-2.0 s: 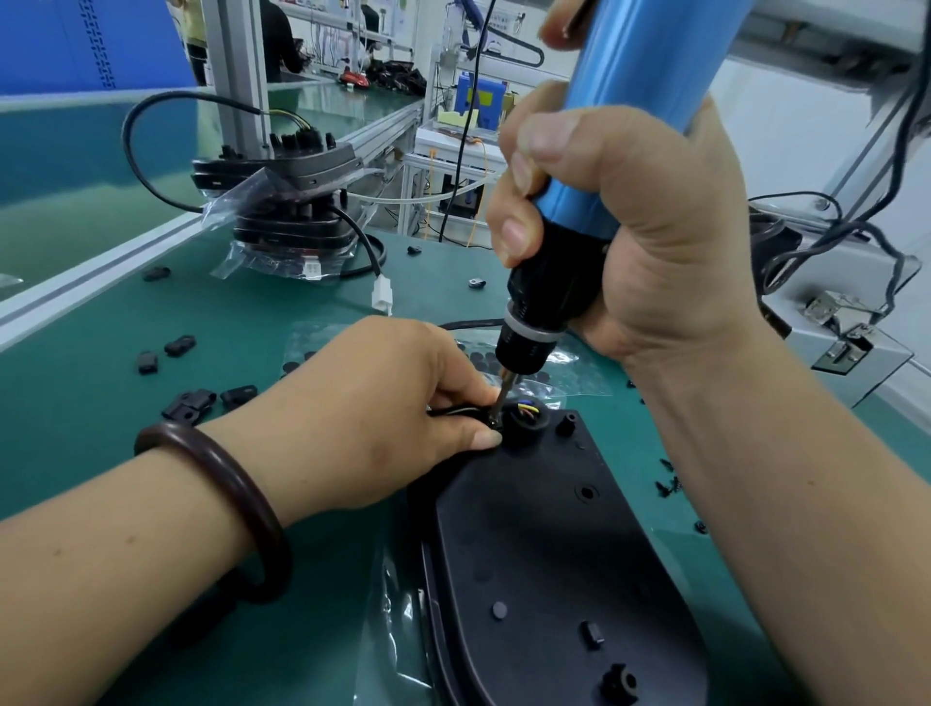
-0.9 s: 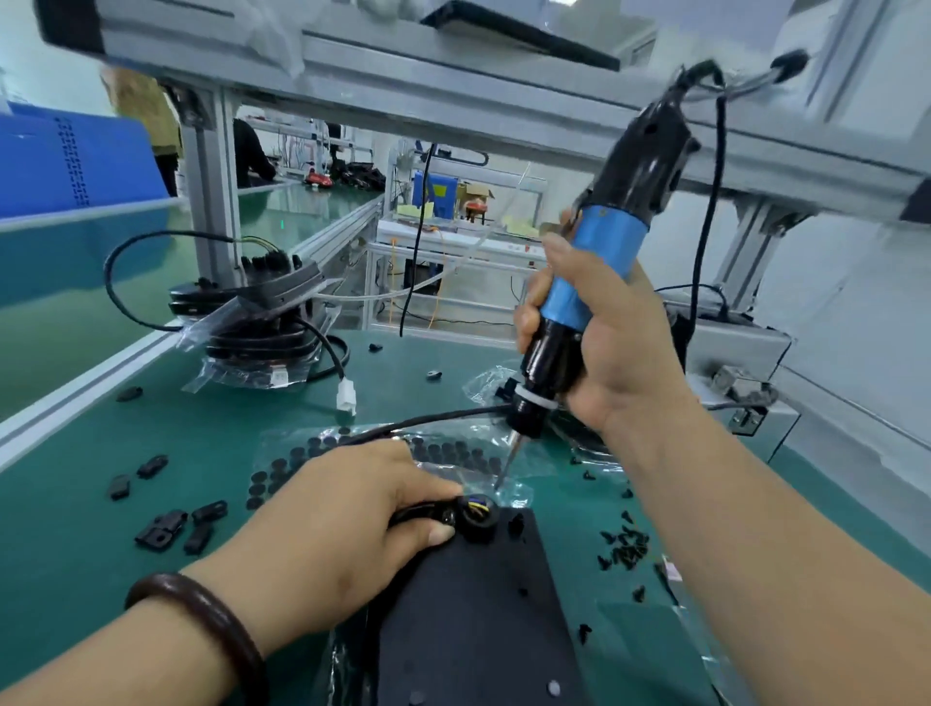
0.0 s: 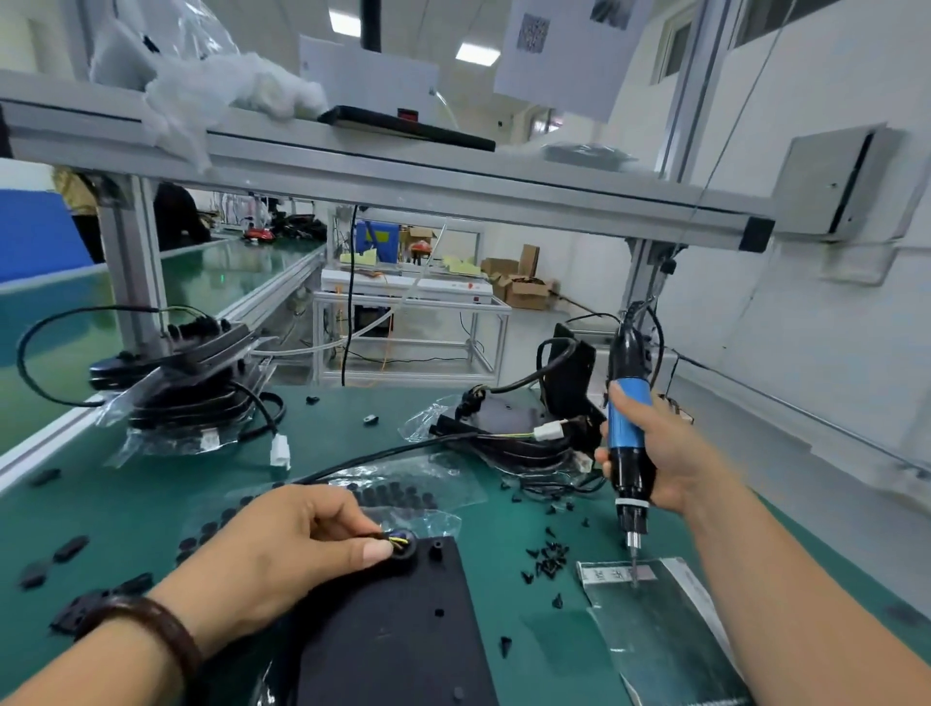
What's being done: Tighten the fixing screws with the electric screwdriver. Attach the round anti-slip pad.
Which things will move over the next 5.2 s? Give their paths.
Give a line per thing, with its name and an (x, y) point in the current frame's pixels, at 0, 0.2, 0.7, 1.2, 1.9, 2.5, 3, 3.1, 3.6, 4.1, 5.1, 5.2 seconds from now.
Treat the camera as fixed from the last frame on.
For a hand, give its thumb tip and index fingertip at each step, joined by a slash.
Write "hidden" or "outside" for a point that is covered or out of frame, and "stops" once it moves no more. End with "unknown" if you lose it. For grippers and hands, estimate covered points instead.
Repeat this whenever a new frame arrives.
blue and black electric screwdriver: (630, 429) (624, 427) (653, 438) (685, 451) stops
black plastic base with cable: (390, 640) (396, 641) (405, 628) stops
clear sheet of round pads: (327, 498) (327, 498) (327, 498) (320, 508) (292, 509) (295, 505) (291, 494) (288, 492) (284, 493) (289, 490) (293, 481) (295, 482)
left hand: (398, 555)/(382, 549) (396, 554)/(384, 548) (137, 459)/(151, 452) (265, 526)/(245, 461) (300, 473)/(298, 447) (313, 454)/(313, 399) (306, 422)/(305, 403) (305, 419)/(300, 399) (295, 429)/(289, 397) (296, 443)/(307, 416) (306, 422)/(314, 396) (308, 421)/(316, 393)
right hand: (599, 388)/(606, 396) (596, 389)/(602, 395) (634, 368)/(646, 410) (577, 352)/(605, 327) (311, 445)/(302, 427) (308, 441)/(303, 435) (310, 433)/(313, 411) (311, 425)/(321, 404) (309, 426)/(311, 412) (320, 420)/(322, 413) (312, 425)/(307, 420) (316, 423)/(313, 417)

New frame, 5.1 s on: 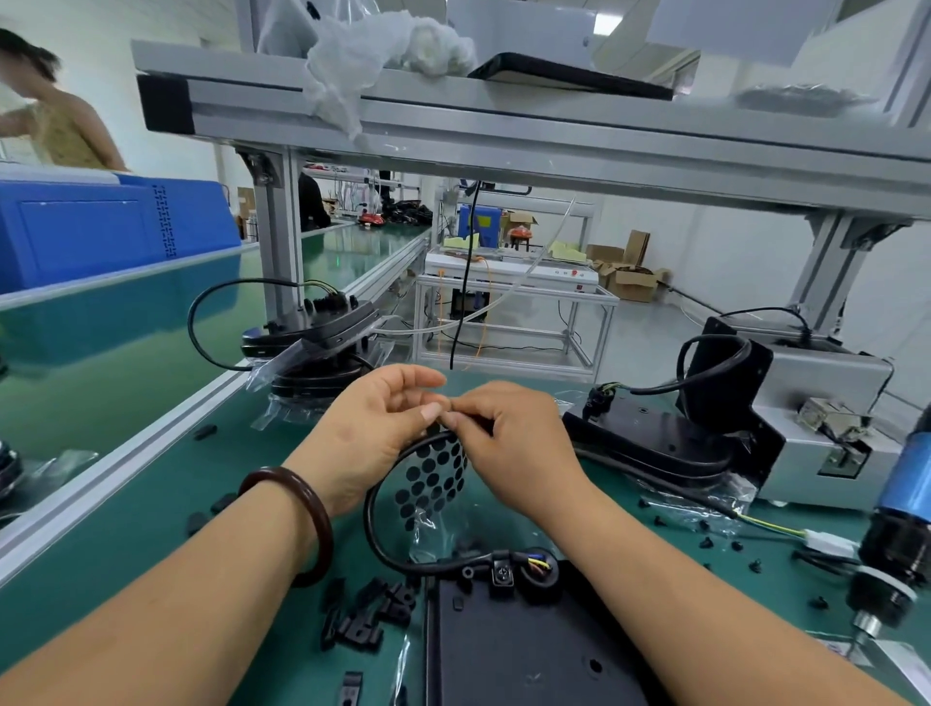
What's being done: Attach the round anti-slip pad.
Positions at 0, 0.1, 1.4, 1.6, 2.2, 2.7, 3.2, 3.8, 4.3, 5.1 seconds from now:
clear sheet of round pads: (431, 473) (432, 474) (429, 483) (429, 486) (429, 485) (425, 485) (430, 484) (423, 486) (427, 445) (454, 445)
left hand: (437, 407)/(447, 380) (439, 407)/(449, 378) (451, 408)/(457, 379) (456, 408)/(459, 380) (450, 410)/(453, 378) (450, 410)/(445, 379) (451, 414)/(449, 381) (449, 416)/(444, 390) (407, 411)/(419, 394) (449, 368)/(476, 357)
right hand: (442, 411)/(436, 406) (446, 409)/(442, 403) (456, 407)/(450, 415) (459, 403)/(453, 415) (469, 402)/(457, 416) (463, 403)/(450, 416) (454, 410)/(451, 423) (470, 405)/(454, 424) (485, 393)/(468, 410) (499, 358)/(487, 374)

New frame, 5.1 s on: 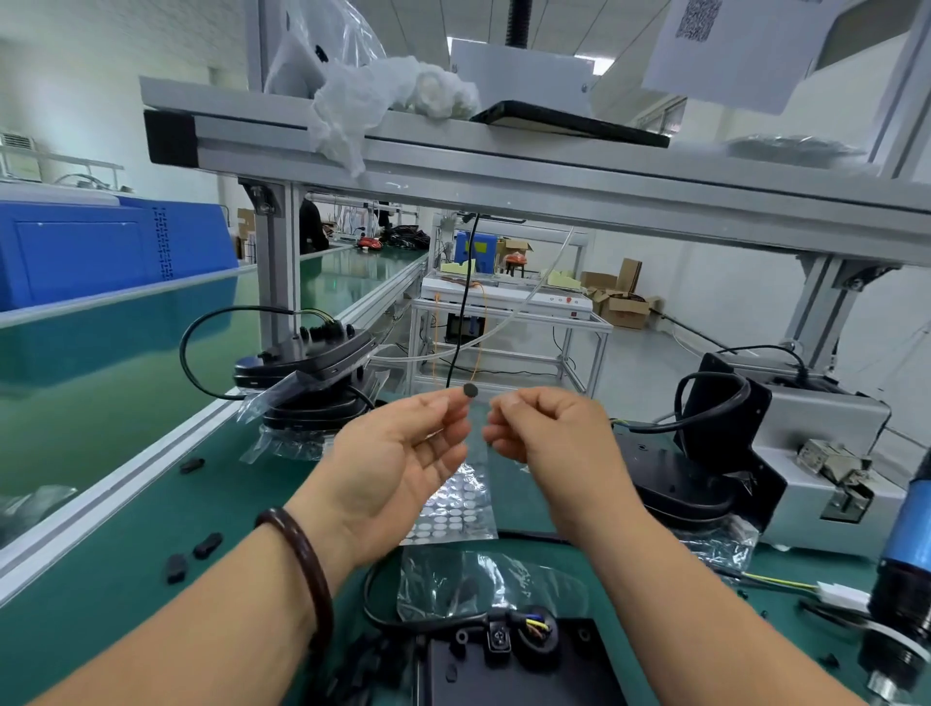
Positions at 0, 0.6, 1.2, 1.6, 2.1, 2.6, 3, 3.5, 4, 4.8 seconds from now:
small round black anti-slip pad: (470, 390) (483, 398) (516, 386) (561, 540) outside outside outside outside hidden hidden
left hand: (447, 407)/(476, 397) (456, 404)/(492, 406) (451, 397)/(475, 372) (518, 479)/(542, 453) (550, 683)/(583, 656) outside outside outside outside (359, 456)/(364, 450)
right hand: (498, 396)/(486, 413) (487, 390)/(480, 404) (514, 377)/(516, 392) (561, 533)/(571, 546) outside outside (592, 684)/outside (601, 620)/outside (654, 551)/(637, 639) (623, 547)/(617, 543)

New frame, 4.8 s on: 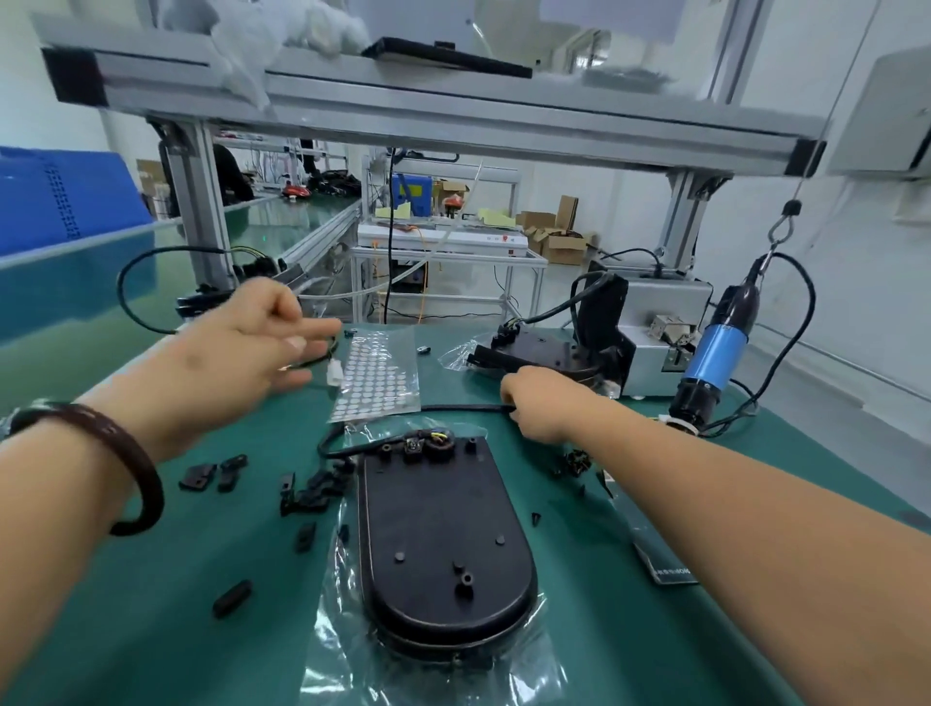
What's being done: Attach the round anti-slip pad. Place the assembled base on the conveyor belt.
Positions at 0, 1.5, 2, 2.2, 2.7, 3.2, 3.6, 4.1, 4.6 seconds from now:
black plastic base with cable: (441, 539) (441, 539) (436, 540) (444, 541) (284, 431) (40, 316) outside outside outside
left hand: (296, 337)/(297, 323) (366, 365)/(378, 378) (342, 502)/(340, 452) (350, 509)/(347, 460) (79, 410)/(53, 341) outside (2, 333)/outside (47, 334)/outside (136, 305)/(78, 271)
right hand: (518, 405)/(515, 405) (560, 465)/(539, 463) (490, 509)/(484, 466) (496, 515)/(482, 474) (344, 420)/(301, 389) (83, 298)/(71, 281) (57, 327)/(13, 316) (36, 343)/(42, 350) (252, 224)/(270, 242)

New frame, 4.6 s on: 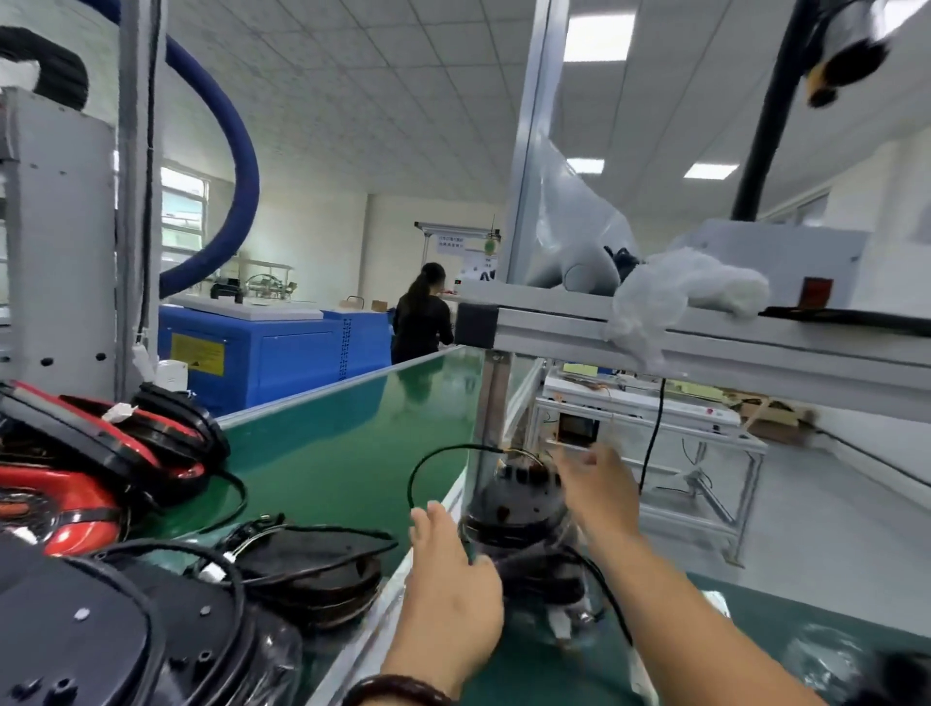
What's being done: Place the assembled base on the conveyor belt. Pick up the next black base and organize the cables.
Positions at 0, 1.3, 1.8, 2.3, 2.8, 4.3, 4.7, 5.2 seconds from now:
black plastic base with cable: (519, 507) (798, 498) outside outside outside outside outside outside
left hand: (462, 548)/(414, 491) outside outside outside outside outside outside outside
right hand: (557, 444)/(569, 464) (825, 483)/(842, 510) outside outside outside outside outside outside

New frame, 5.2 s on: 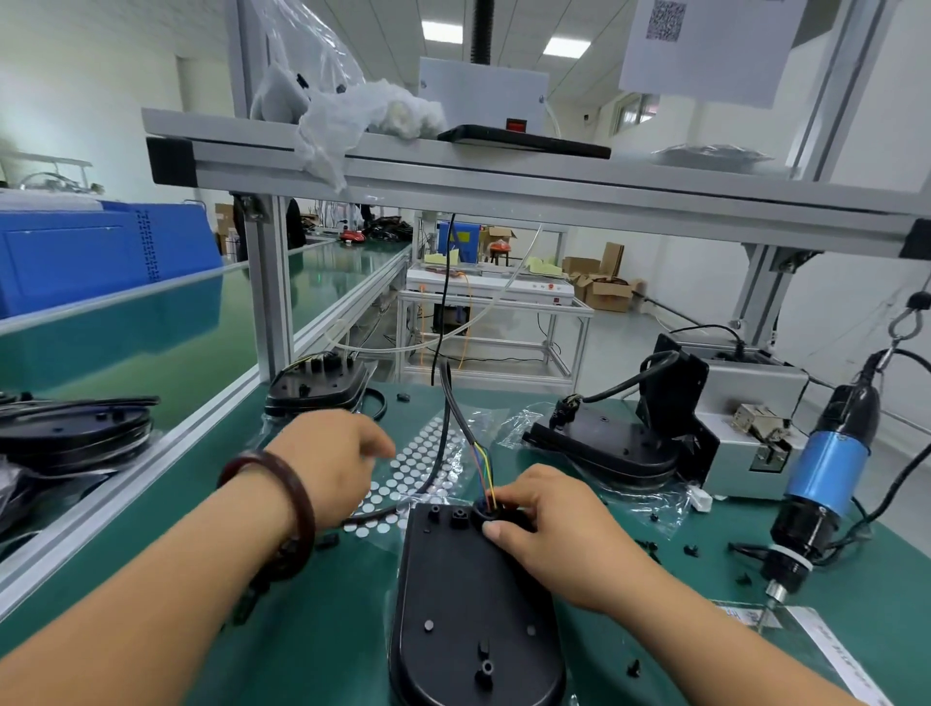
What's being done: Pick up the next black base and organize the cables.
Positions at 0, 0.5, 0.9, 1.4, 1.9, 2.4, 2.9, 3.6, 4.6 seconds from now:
black plastic base with cable: (474, 611) (479, 595) (485, 579) stops
left hand: (371, 441)/(402, 436) (443, 300)/(473, 310) (550, 295)/(531, 361) (369, 324)/(355, 250) (474, 191)/(449, 223) (476, 284)/(416, 293) (470, 300)/(432, 323) (443, 478)/(464, 462) (373, 460)/(365, 467)
right hand: (477, 513)/(469, 502) (478, 510)/(481, 515) (554, 343)/(574, 282) (506, 313)/(500, 355) (631, 259)/(618, 326) (692, 264)/(701, 333) (692, 277)/(705, 345) (527, 458)/(522, 456) (464, 469)/(446, 449)

